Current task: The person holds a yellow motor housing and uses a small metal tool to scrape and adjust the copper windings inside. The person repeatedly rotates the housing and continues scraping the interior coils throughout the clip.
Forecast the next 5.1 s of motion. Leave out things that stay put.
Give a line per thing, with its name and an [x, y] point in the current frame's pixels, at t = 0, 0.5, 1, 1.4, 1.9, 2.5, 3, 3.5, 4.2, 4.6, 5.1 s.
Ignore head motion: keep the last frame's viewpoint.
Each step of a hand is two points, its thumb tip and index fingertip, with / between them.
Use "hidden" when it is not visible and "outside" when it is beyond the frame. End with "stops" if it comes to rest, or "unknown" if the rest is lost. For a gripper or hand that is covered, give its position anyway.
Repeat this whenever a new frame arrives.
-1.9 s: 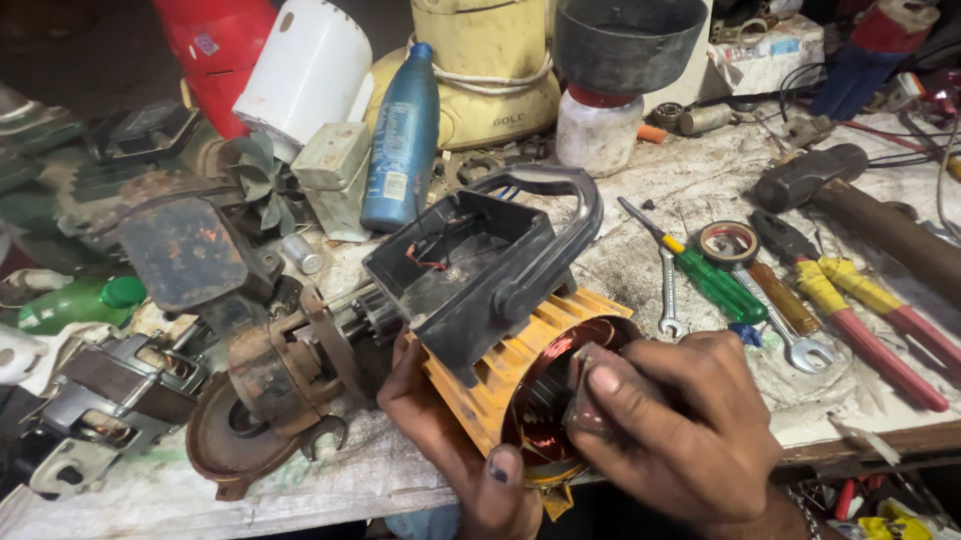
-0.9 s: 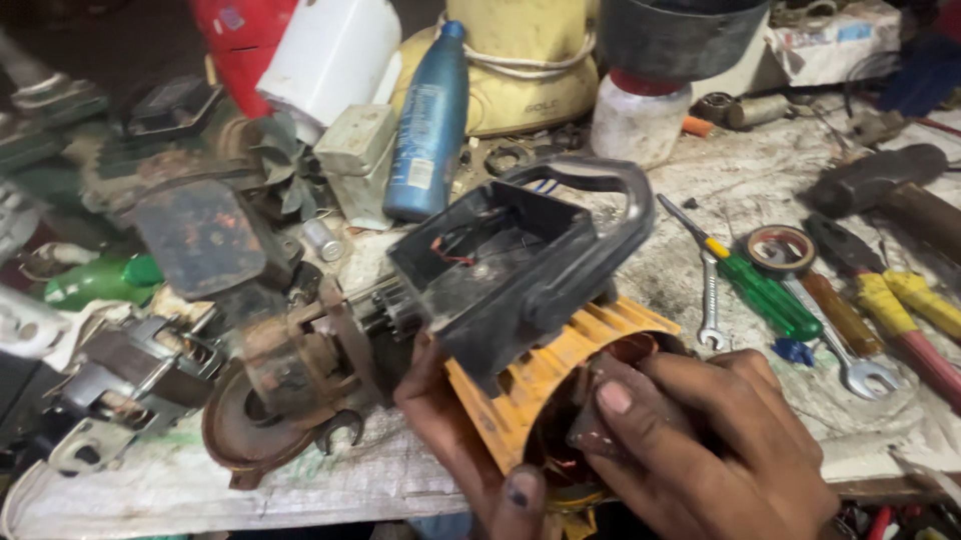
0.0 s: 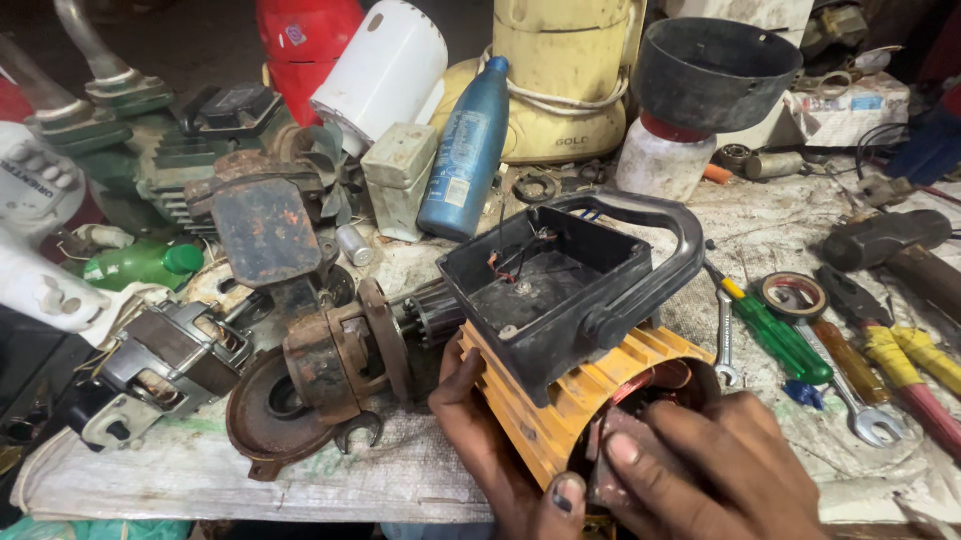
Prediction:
folded brown sandpaper scraper: [625, 459] [652, 489] [652, 502] [652, 514] [652, 531] [641, 529] [645, 531] [656, 536] hidden hidden hidden
right hand: [593, 473]/[616, 432] [639, 487]/[674, 465] [661, 460]/[680, 469] [603, 461]/[637, 474] [624, 473]/[657, 462] [622, 481]/[651, 461] [622, 455]/[660, 457] [631, 458]/[660, 464] [612, 471]/[645, 486] [640, 480]/[678, 514] [674, 475]/[716, 492]

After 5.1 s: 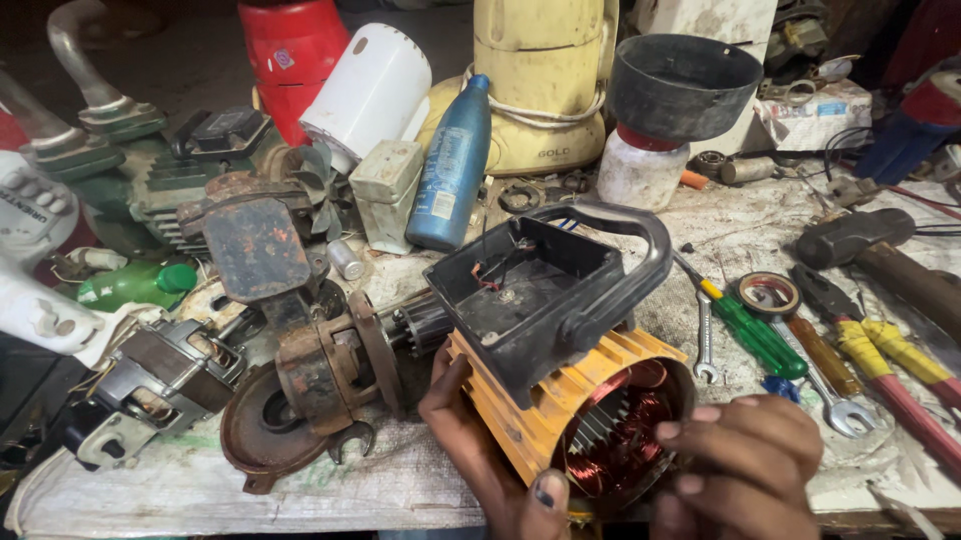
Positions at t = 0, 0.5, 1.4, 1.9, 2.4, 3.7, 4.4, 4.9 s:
yellow motor housing with black terminal box: [550, 369] [551, 361] [582, 364] [618, 363] [609, 365] [624, 339] stops
folded brown sandpaper scraper: hidden [790, 467] [755, 448] [796, 468] [791, 471] [795, 387] [743, 473] [872, 452]
left hand: [546, 450]/[458, 353] [535, 445]/[454, 346] [537, 453]/[474, 326] [544, 414]/[536, 317] [533, 419]/[530, 318] [579, 406]/[536, 305] [593, 407]/[539, 304] [590, 403]/[544, 306]
right hand: [656, 470]/[695, 484] [724, 422]/[758, 411] [670, 390]/[704, 364] [688, 408]/[720, 388] [680, 411]/[717, 395] [707, 365]/[722, 332] [735, 408]/[732, 389] [795, 400]/[798, 368]

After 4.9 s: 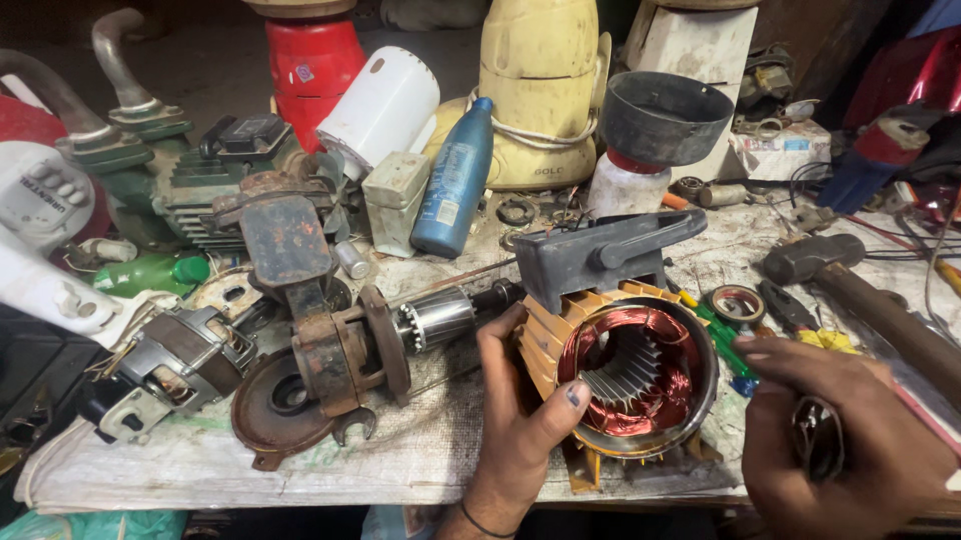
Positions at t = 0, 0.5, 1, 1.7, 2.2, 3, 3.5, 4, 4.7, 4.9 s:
yellow motor housing with black terminal box: [613, 339] [614, 338] [612, 337] [607, 326] [610, 330] [606, 322] stops
folded brown sandpaper scraper: [817, 438] [781, 431] [679, 496] [629, 492] [647, 483] [640, 475] [639, 475] [659, 491] stops
left hand: [576, 391]/[536, 309] [576, 392]/[536, 308] [573, 391]/[534, 307] [567, 371]/[532, 304] [562, 382]/[528, 305] [554, 365]/[529, 305] [554, 362]/[529, 304] [552, 358]/[527, 304] [553, 362]/[529, 303] [556, 365]/[529, 303]
right hand: [755, 395]/[757, 365] [722, 380]/[730, 359] [658, 469]/[639, 408] [635, 498]/[636, 408] [643, 489]/[627, 401] [645, 475]/[625, 387] [639, 460]/[624, 386] [642, 454]/[632, 399] [633, 457]/[625, 402] [638, 458]/[632, 409]

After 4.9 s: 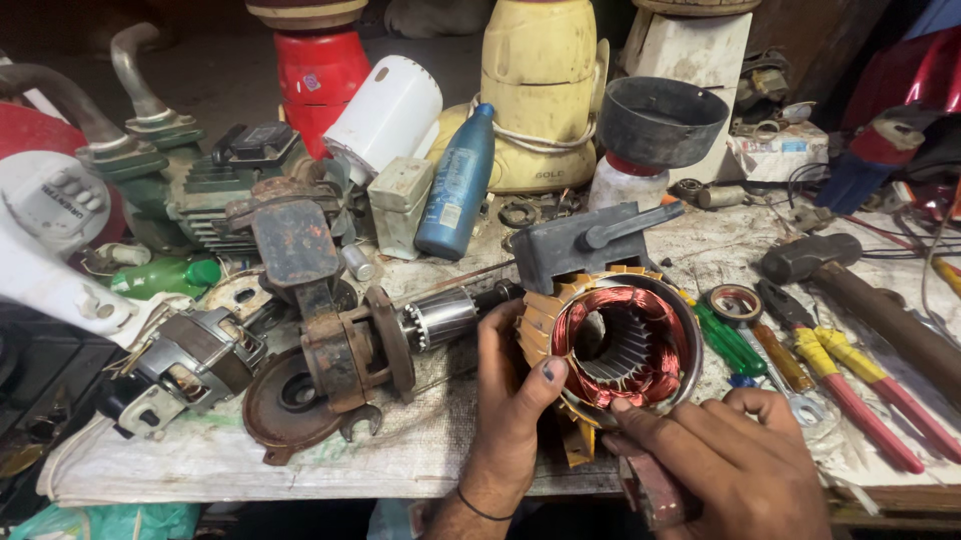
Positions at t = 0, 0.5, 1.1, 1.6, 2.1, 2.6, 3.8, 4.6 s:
yellow motor housing with black terminal box: [605, 318] [599, 310] [606, 315] [608, 321] [609, 331] [611, 334] [618, 329] [623, 351]
folded brown sandpaper scraper: [655, 490] [653, 474] [669, 477] [672, 461] [688, 454] [794, 417] [736, 375] [749, 378]
left hand: [556, 363]/[530, 303] [548, 354]/[529, 302] [558, 363]/[531, 304] [561, 366]/[533, 303] [564, 378]/[532, 305] [565, 381]/[532, 307] [592, 401]/[538, 293] [732, 288]/[644, 231]
right hand: [637, 454]/[631, 405] [636, 441]/[625, 388] [654, 442]/[642, 395] [661, 441]/[641, 387] [637, 445]/[640, 407] [713, 367]/[738, 359] [684, 374]/[703, 335] [706, 378]/[738, 328]

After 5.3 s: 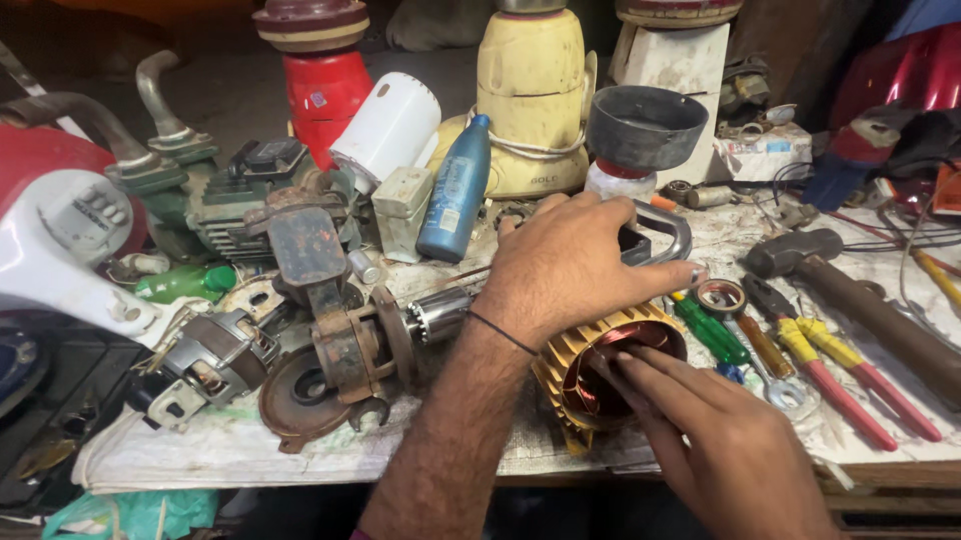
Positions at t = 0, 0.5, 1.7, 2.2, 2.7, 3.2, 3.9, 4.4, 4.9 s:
yellow motor housing with black terminal box: [610, 339] [610, 335] [612, 333] [609, 331] [607, 327] stops
left hand: [693, 282]/[628, 228] [694, 275]/[634, 227] [701, 278]/[642, 241] [695, 276]/[641, 236] [689, 263]/[643, 235] stops
right hand: [648, 417]/[634, 362] [659, 419]/[623, 373] [639, 389]/[615, 372] [607, 394]/[602, 354] [599, 372]/[599, 344] [640, 399]/[603, 359] [652, 403]/[628, 372] [635, 399]/[627, 365] [638, 394]/[619, 354]

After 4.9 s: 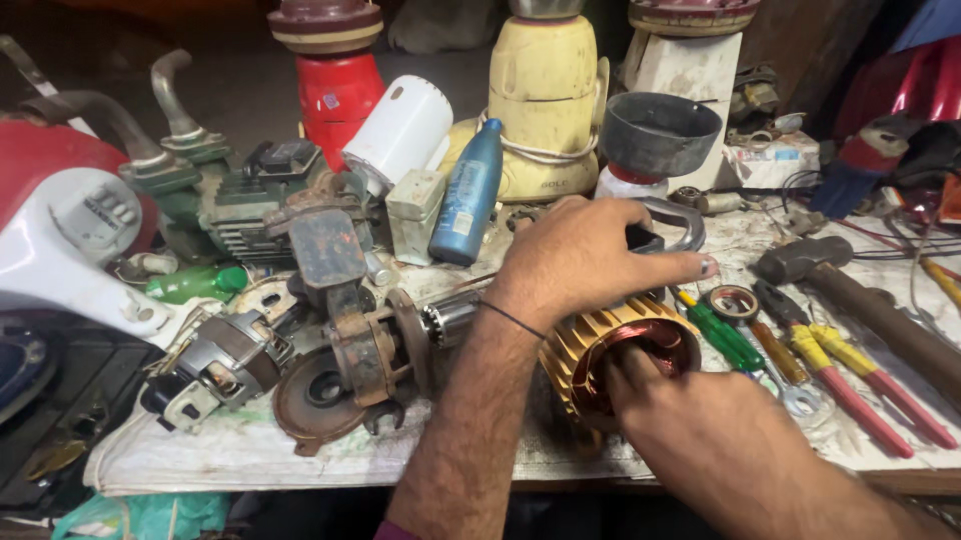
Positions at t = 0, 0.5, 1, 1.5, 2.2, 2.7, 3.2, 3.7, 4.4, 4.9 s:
right hand: [649, 400]/[630, 360] [662, 416]/[647, 378] [668, 413]/[655, 377] [665, 426]/[658, 385] [658, 416]/[634, 381] [634, 400]/[624, 386] [624, 392]/[628, 382] [630, 390]/[627, 373] [643, 405]/[609, 370] [649, 408]/[620, 373]

